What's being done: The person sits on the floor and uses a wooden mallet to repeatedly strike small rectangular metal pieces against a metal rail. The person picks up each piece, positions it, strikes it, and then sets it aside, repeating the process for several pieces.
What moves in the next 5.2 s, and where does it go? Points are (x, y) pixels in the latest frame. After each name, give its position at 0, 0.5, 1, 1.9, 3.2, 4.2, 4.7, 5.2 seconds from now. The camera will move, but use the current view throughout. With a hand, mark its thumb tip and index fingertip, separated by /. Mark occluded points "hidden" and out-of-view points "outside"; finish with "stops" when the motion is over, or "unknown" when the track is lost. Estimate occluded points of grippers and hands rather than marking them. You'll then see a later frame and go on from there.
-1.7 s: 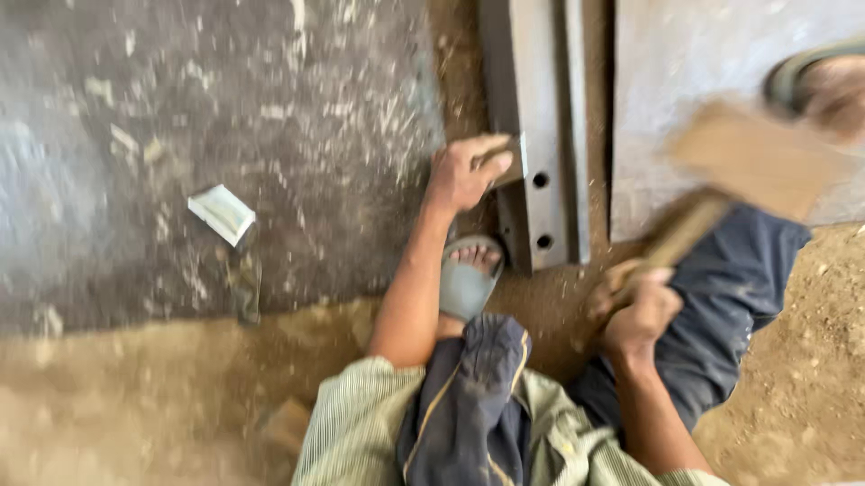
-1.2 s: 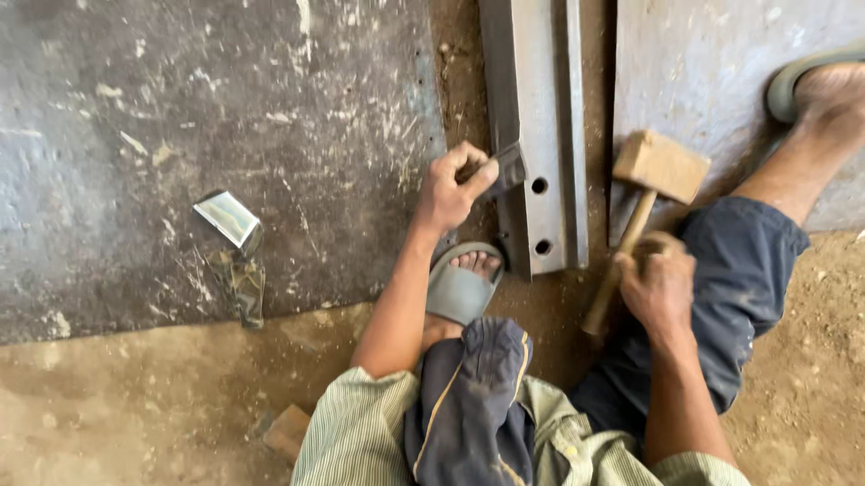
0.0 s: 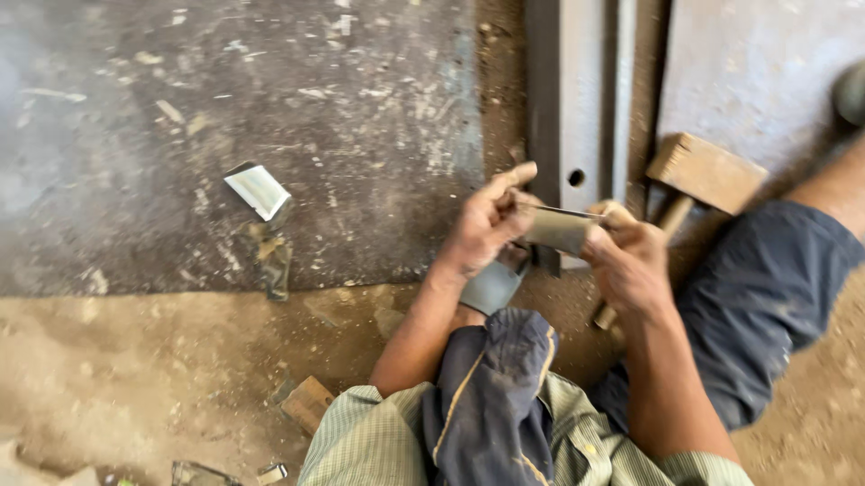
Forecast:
wooden mallet: (692, 192) (692, 192) (688, 198) (810, 218) (770, 208) (641, 138) (647, 133) (725, 182)
shiny folded metal piece: (558, 228) (576, 220) (560, 156) stops
left hand: (524, 213)/(529, 173) (575, 234)/(578, 230) (544, 171)/(552, 133) (547, 167)/(540, 167) (537, 171)/(548, 139) (541, 167)/(553, 136) (551, 165)/(549, 161) (551, 162)/(550, 161)
right hand: (586, 226)/(578, 221) (588, 236)/(591, 224) (634, 257)/(659, 258) (645, 274)/(629, 279) (652, 293)/(622, 293) (639, 256)/(616, 287) (631, 246)/(609, 268) (646, 265)/(616, 279)

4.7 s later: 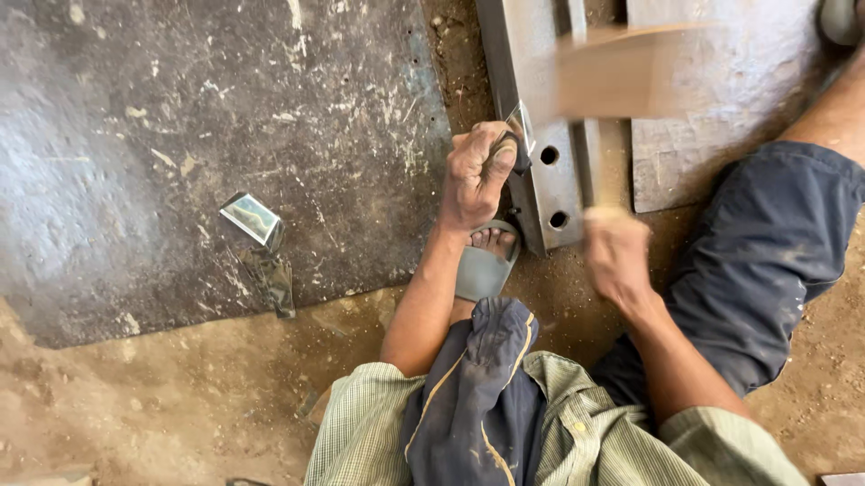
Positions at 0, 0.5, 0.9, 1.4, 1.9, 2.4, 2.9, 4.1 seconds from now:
wooden mallet: (615, 94) (708, 131) (676, 136) (596, 118) (566, 125) (669, 145) (641, 110) (648, 160)
shiny folded metal piece: (519, 136) (520, 140) (517, 136) (520, 137) (518, 140) (520, 145) (517, 137) (538, 200)
left hand: (513, 147)/(513, 142) (514, 143)/(515, 142) (511, 146)/(512, 139) (514, 153)/(515, 144) (514, 152)/(513, 141) (514, 150)/(515, 146) (512, 148)/(515, 143) (542, 207)/(540, 159)
right hand: (619, 214)/(601, 240) (640, 230)/(612, 249) (634, 240)/(611, 254) (603, 218)/(604, 244) (581, 234)/(591, 257) (619, 236)/(606, 245) (618, 222)/(599, 257) (557, 191)/(561, 190)

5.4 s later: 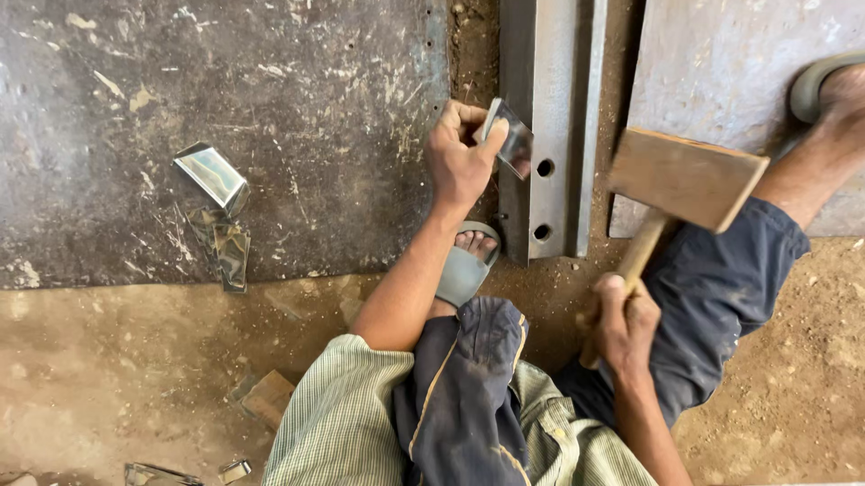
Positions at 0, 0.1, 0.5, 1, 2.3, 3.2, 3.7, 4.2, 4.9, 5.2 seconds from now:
wooden mallet: (672, 200) (619, 200) (583, 206) (594, 196) (650, 226) (677, 183) (697, 185) (765, 223) (752, 193) (660, 175)
shiny folded metal piece: (508, 138) (511, 134) (519, 131) (533, 133) (533, 132) (528, 135) (529, 134) (526, 133) (523, 130) (522, 127)
left hand: (499, 121)/(482, 117) (508, 119)/(492, 122) (512, 114)/(517, 83) (527, 110)/(539, 92) (536, 113)/(539, 89) (520, 113)/(530, 86) (522, 112)/(531, 87) (515, 112)/(530, 94) stops
right hand: (613, 273)/(600, 285) (579, 275)/(581, 302) (565, 279)/(566, 301) (581, 290)/(572, 313) (590, 301)/(581, 315) (601, 262)/(578, 286) (608, 266)/(578, 289) (640, 303)/(608, 310) (635, 279)/(609, 290) (608, 262)/(584, 282)

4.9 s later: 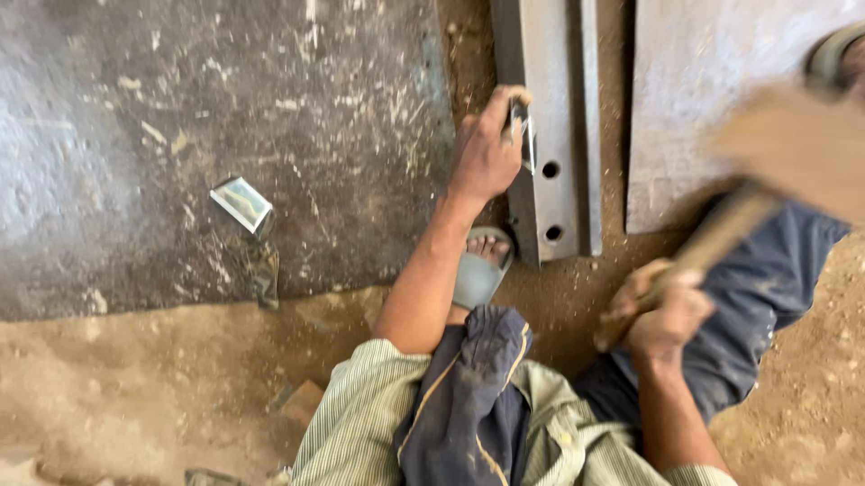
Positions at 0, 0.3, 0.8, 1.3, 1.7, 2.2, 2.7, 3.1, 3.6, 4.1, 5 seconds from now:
wooden mallet: (777, 175) (676, 165) (592, 151) (623, 159) (700, 181) (622, 173) (665, 199) (660, 187) (660, 189) (665, 190) (595, 173)
shiny folded metal piece: (523, 135) (522, 132) (524, 139) (524, 138) (525, 136) (523, 132) (413, 179) (390, 183) (405, 169) (523, 157) (524, 153)
left hand: (515, 118)/(526, 97) (514, 119)/(526, 95) (519, 121)/(529, 96) (519, 123)/(528, 98) (521, 120)/(533, 98) (509, 118)/(529, 93) (409, 161)/(395, 162) (361, 208)/(340, 196) (407, 177)/(394, 159) (516, 178)/(514, 165) (523, 168)/(528, 151)
right hand: (656, 275)/(631, 288) (629, 259)/(607, 281) (595, 240)/(590, 274) (596, 259)/(591, 286) (638, 275)/(602, 293) (599, 273)/(584, 296) (639, 264)/(616, 287) (638, 253)/(618, 282) (639, 250)/(621, 278) (600, 282)/(603, 308) (585, 272)/(579, 301)

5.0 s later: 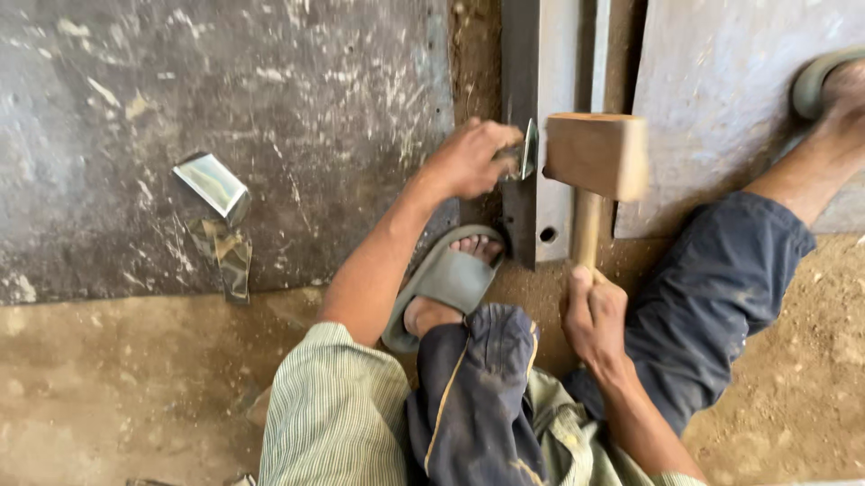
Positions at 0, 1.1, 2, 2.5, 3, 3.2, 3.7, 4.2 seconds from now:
wooden mallet: (592, 175) (662, 122) (607, 181) (654, 188) (601, 181) (570, 197) (586, 240) (573, 241)
shiny folded metal piece: (522, 150) (518, 193) (495, 149) (493, 151) (437, 156) (261, 175) (192, 158) (253, 161)
shiny folded metal piece: (211, 185) (211, 185) (211, 185) (211, 185) (211, 185) (211, 185) (194, 167) (238, 170)
flat sheet metal blank: (227, 258) (227, 258) (227, 258) (227, 258) (227, 258) (227, 258) (227, 258) (208, 231)
left hand: (520, 165)/(526, 148) (531, 207)/(537, 209) (512, 147)/(514, 144) (511, 143)/(511, 143) (453, 157)/(449, 145) (271, 175)/(280, 182) (220, 167)/(203, 175) (248, 228)/(212, 227)
right hand: (576, 274)/(567, 302) (557, 223)/(563, 221) (587, 269)/(574, 295) (602, 267)/(580, 282) (601, 248)/(586, 286) (584, 248)/(569, 288) (587, 247)/(568, 282) (569, 250)/(561, 282)

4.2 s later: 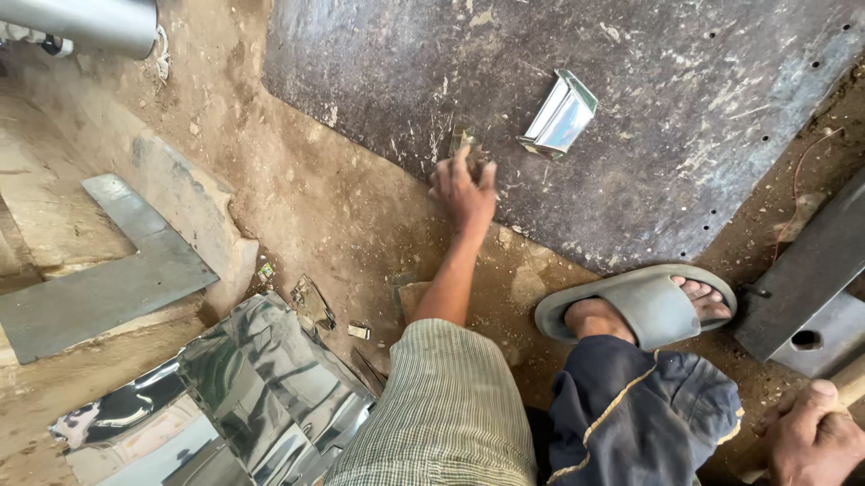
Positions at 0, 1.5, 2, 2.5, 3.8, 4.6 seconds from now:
wooden mallet: (849, 383) hidden hidden (862, 463) outside outside
flat sheet metal blank: (466, 151) (535, 203) (532, 206) (532, 206) (547, 199) (471, 209)
left hand: (494, 165)/(471, 149) (524, 191)/(517, 170) (600, 388)/(642, 398) (659, 345)/(695, 350) (556, 209)/(537, 177) (485, 210)/(478, 201)

